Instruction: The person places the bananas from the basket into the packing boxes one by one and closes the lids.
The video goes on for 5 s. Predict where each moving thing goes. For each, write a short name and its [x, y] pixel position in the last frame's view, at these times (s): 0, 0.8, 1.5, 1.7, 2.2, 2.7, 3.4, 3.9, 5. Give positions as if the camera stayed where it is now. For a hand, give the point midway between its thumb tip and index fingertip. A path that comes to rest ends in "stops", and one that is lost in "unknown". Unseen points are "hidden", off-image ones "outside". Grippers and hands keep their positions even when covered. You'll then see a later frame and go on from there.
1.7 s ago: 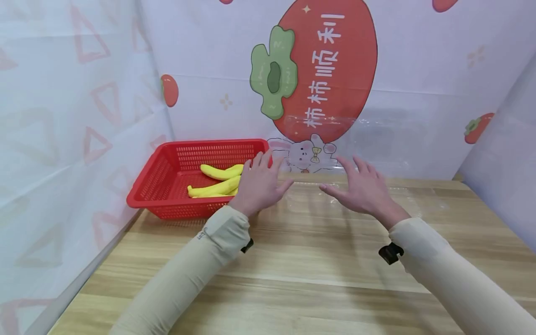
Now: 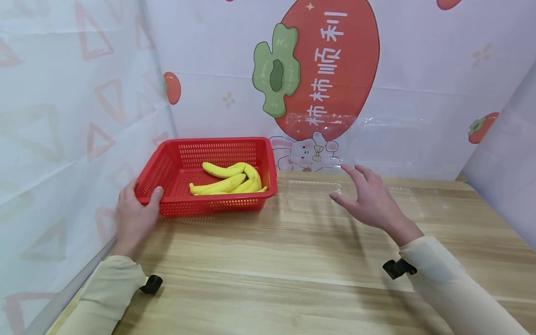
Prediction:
right hand: [337, 180] [336, 185] [323, 172] [317, 169] [301, 165] [281, 161] [241, 161] [234, 156] [233, 163]

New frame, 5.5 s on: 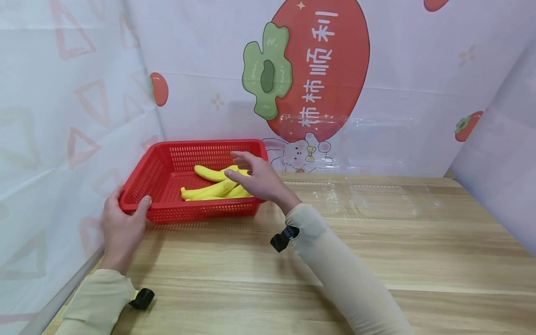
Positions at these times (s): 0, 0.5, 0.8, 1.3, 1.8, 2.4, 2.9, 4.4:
pair of yellow bananas: [234, 194] [234, 194] [234, 194] [234, 194] [219, 193] [221, 211] [222, 208] [214, 200]
right hand: [226, 164] [224, 166] [225, 179] [225, 191] [230, 195] [232, 205] [231, 203] [225, 186]

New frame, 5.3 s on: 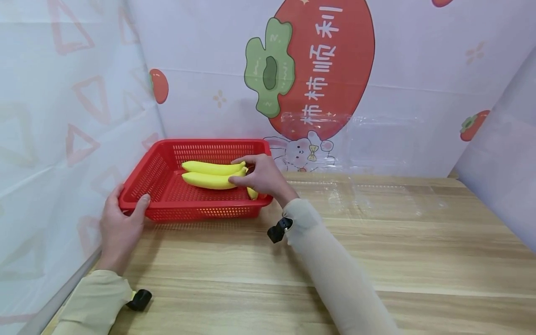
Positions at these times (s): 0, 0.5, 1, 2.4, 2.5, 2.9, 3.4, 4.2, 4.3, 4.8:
pair of yellow bananas: [214, 175] [217, 168] [220, 167] [242, 161] [245, 159] [256, 157] [277, 158] [313, 155] [316, 154] [316, 159]
right hand: [228, 173] [234, 168] [237, 167] [259, 163] [263, 161] [273, 158] [292, 160] [327, 157] [331, 157] [331, 161]

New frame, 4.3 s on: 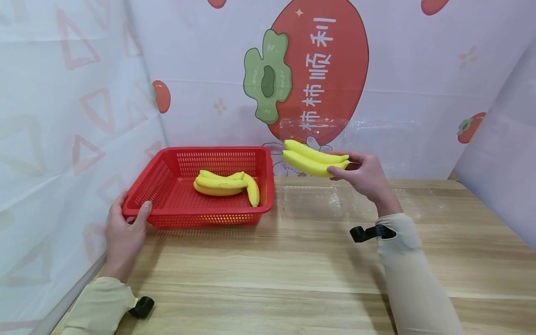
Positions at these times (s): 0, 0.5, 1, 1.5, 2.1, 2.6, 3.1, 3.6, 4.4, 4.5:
pair of yellow bananas: [314, 159] [314, 163] [310, 174] [307, 186] [307, 193] [306, 196] stops
right hand: [328, 161] [329, 165] [326, 174] [322, 184] [321, 190] [322, 191] [322, 189] [323, 183] [324, 170] [324, 170]

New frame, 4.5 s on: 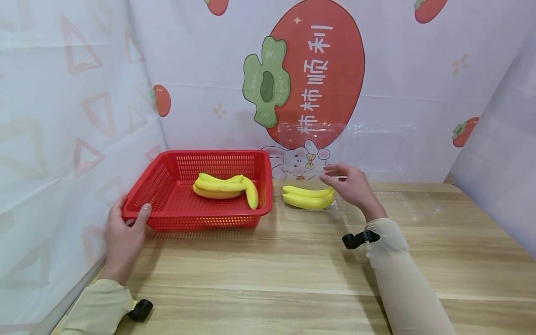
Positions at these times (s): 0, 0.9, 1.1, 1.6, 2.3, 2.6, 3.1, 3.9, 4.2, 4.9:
right hand: [322, 173] [323, 173] [323, 173] [318, 171] [305, 169] [296, 167] [284, 166] [251, 171] [238, 175] [225, 178]

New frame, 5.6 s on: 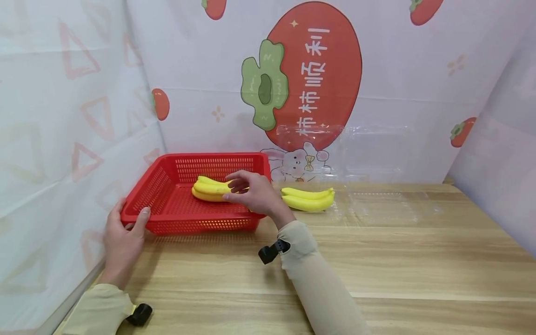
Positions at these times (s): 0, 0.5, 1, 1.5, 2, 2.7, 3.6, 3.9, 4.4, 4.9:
single yellow banana: [224, 225] [224, 225] [224, 225] [221, 225] [218, 225] [209, 215] [205, 193] [207, 184] [214, 176] [217, 175]
right hand: [223, 189] [221, 203] [220, 210] [222, 215] [221, 219] [213, 215] [209, 192] [211, 185] [217, 178] [220, 177]

